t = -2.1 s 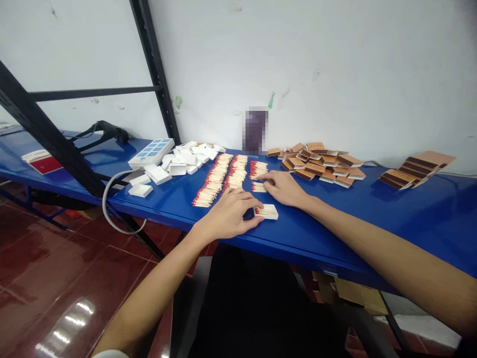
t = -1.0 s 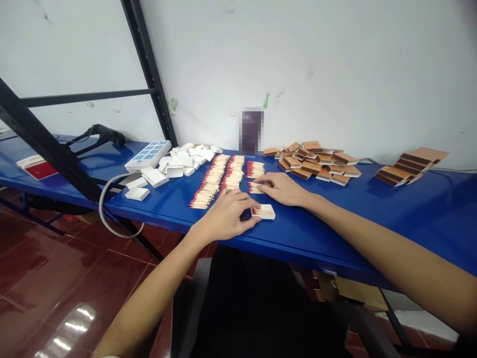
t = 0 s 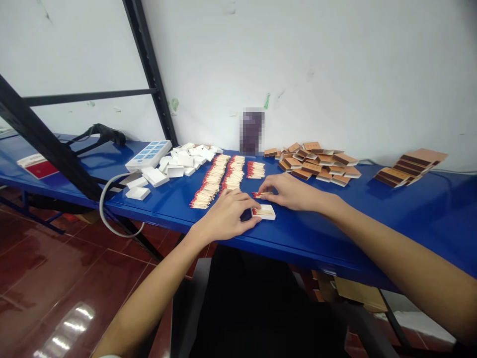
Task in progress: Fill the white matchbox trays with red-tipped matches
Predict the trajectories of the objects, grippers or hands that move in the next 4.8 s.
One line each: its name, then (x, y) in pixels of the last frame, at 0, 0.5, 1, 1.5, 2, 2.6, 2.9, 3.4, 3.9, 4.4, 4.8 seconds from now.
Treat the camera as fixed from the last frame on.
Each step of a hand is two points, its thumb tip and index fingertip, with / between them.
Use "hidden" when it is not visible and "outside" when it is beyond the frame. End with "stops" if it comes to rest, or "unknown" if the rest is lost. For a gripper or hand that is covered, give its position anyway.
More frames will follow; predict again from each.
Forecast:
bunch of red-tipped matches: (261, 195) (263, 196) (264, 196) (264, 196) (260, 205) (262, 202) (264, 197) (264, 198) (265, 197) (264, 197) (270, 196)
left hand: (262, 219)/(261, 212) (262, 219)/(261, 213) (261, 218)/(260, 211) (258, 216)/(251, 205) (259, 216)/(258, 199) (260, 217)/(261, 208) (260, 217)/(261, 210) (259, 215)/(261, 207) (257, 215)/(260, 200) (255, 214)/(257, 201) (256, 215)/(260, 197)
right hand: (261, 196)/(259, 198) (262, 195)/(260, 198) (264, 197)/(262, 200) (263, 201)/(260, 203) (261, 210)/(258, 206) (262, 211)/(266, 210) (263, 198)/(267, 200) (265, 199)/(265, 199) (267, 200)/(270, 201) (272, 201)/(275, 202) (280, 202)/(283, 201)

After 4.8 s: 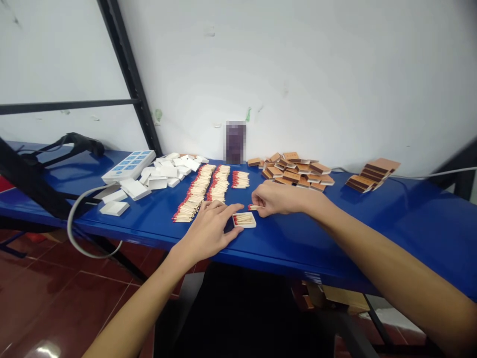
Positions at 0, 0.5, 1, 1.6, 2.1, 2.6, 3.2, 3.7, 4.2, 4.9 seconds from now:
bunch of red-tipped matches: (254, 207) (245, 217) (246, 217) hidden hidden hidden hidden hidden hidden hidden
brown matchbox sleeve: hidden hidden hidden hidden (268, 184) (265, 187) (264, 218) (249, 222) (244, 231) (252, 233)
left hand: (242, 227)/(244, 208) (244, 228)/(242, 219) (245, 228)/(243, 220) (243, 226)/(248, 216) (244, 225)/(249, 215) (243, 226)/(247, 213) (243, 228)/(246, 213) (249, 238)/(248, 214) (254, 256)/(242, 227) (252, 261)/(242, 228)
right hand: (264, 212)/(267, 211) (248, 224)/(247, 228) (247, 224)/(250, 227) (265, 187)/(261, 185) (264, 189)/(263, 189) (265, 194)/(253, 184) (263, 229)/(243, 206) (248, 236)/(234, 215) (251, 250)/(235, 225) (254, 252)/(239, 230)

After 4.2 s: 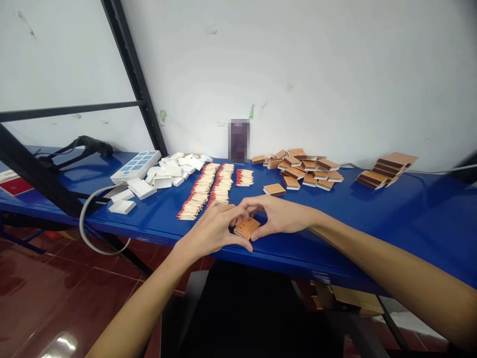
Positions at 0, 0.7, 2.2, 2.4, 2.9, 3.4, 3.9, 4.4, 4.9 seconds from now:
brown matchbox sleeve: (247, 228) (252, 230) (372, 169) (371, 169) (373, 170) stops
white matchbox tray: hidden hidden hidden hidden hidden hidden (157, 177) (261, 232) (253, 229)
left hand: (257, 254)/(246, 225) (256, 259)/(246, 226) (248, 225)/(249, 222) (248, 225)/(249, 223) (249, 224)/(250, 222) (176, 182)/(175, 178) (160, 175)/(161, 176) (254, 224)/(258, 227) (257, 232)/(261, 231)
right hand: (254, 248)/(238, 223) (257, 249)/(242, 227) (365, 175)/(366, 174) (365, 175)/(366, 173) (366, 174)/(368, 169) (288, 199)/(275, 190) (268, 184)/(264, 181) (249, 176)/(242, 173) (248, 189)/(245, 191)

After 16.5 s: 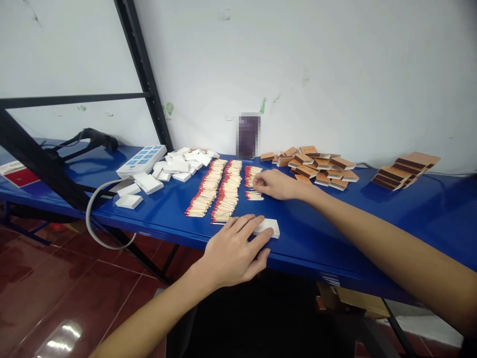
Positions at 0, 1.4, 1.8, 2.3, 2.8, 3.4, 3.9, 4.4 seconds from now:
right hand: (256, 188)/(261, 193) (256, 184)/(254, 187) stops

